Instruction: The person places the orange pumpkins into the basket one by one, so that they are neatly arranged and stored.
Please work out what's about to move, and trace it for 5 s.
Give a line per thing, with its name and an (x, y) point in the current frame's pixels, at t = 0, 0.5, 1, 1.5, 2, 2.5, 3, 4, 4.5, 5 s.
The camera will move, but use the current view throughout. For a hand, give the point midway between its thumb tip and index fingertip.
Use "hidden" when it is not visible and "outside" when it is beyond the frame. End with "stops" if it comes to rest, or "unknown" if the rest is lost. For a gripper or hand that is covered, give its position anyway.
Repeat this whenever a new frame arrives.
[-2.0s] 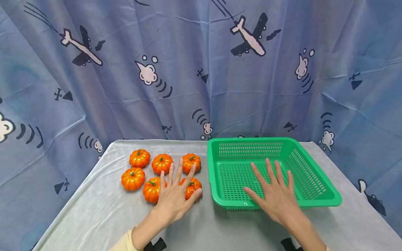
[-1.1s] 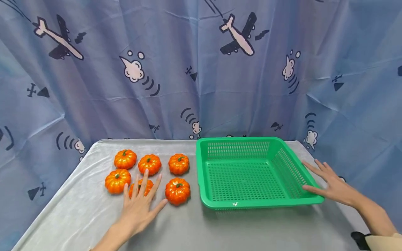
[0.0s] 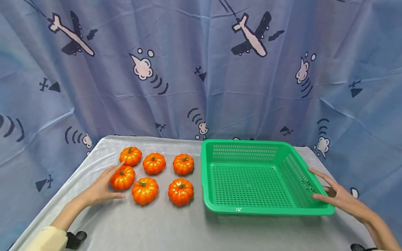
small orange pumpkin: (123, 178) (123, 178) (115, 173) (112, 169) (127, 167) (154, 156) (184, 148) (236, 138) (256, 135) (277, 134)
left hand: (133, 179) (134, 178) (126, 171) (127, 168) (141, 167) (167, 157) (196, 149) (245, 141) (264, 136) (284, 135)

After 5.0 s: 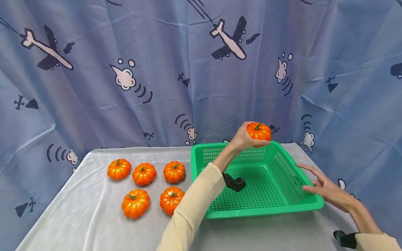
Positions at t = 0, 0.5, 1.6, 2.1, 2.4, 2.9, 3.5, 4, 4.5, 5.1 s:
small orange pumpkin: (259, 132) (261, 147) (266, 167) (266, 167) (261, 167) stops
left hand: (269, 133) (271, 145) (275, 166) (273, 167) (277, 159) (284, 139) (208, 158) (165, 182) (139, 188) (148, 198)

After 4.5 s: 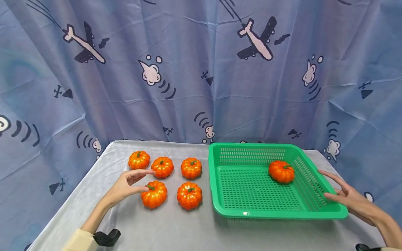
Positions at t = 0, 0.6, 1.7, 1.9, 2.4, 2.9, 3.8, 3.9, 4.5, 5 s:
small orange pumpkin: (154, 195) (155, 193) (156, 173) (155, 167) (168, 157) (194, 154) (246, 142) (253, 142) (288, 143) (306, 168)
left hand: (158, 180) (166, 192) (170, 168) (171, 162) (183, 152) (208, 149) (262, 138) (268, 137) (302, 138) (320, 165)

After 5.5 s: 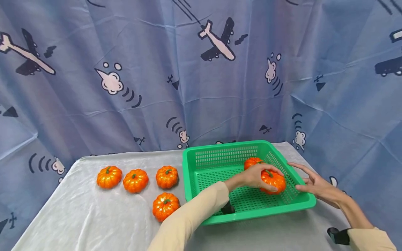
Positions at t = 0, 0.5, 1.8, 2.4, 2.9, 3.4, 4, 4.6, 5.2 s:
small orange pumpkin: (272, 182) (273, 188) (269, 193) stops
left hand: (286, 182) (287, 189) (288, 193) (273, 148) (225, 154) (197, 169) (144, 191) (158, 188) (173, 193)

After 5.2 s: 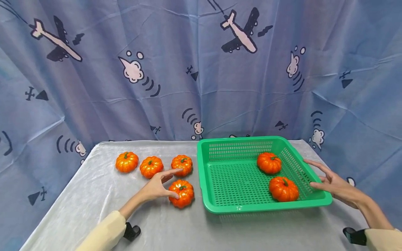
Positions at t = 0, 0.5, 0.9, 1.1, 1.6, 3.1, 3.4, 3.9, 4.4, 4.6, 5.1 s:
small orange pumpkin: (181, 194) (181, 193) (180, 187) (176, 174) (192, 149) (250, 146) (248, 152) (249, 160) (250, 162) (250, 162) (247, 164)
left hand: (188, 183) (194, 193) (193, 185) (189, 172) (205, 147) (262, 141) (261, 149) (262, 157) (262, 161) (262, 163) unknown

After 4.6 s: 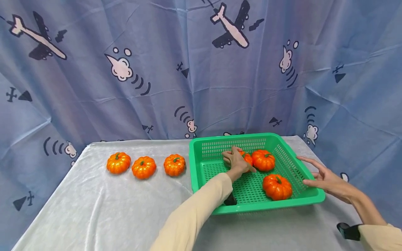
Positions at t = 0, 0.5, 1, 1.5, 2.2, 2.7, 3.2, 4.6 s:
small orange pumpkin: (175, 165) (175, 165) (175, 165) (175, 165) (175, 165) (175, 165) (177, 163) (216, 152)

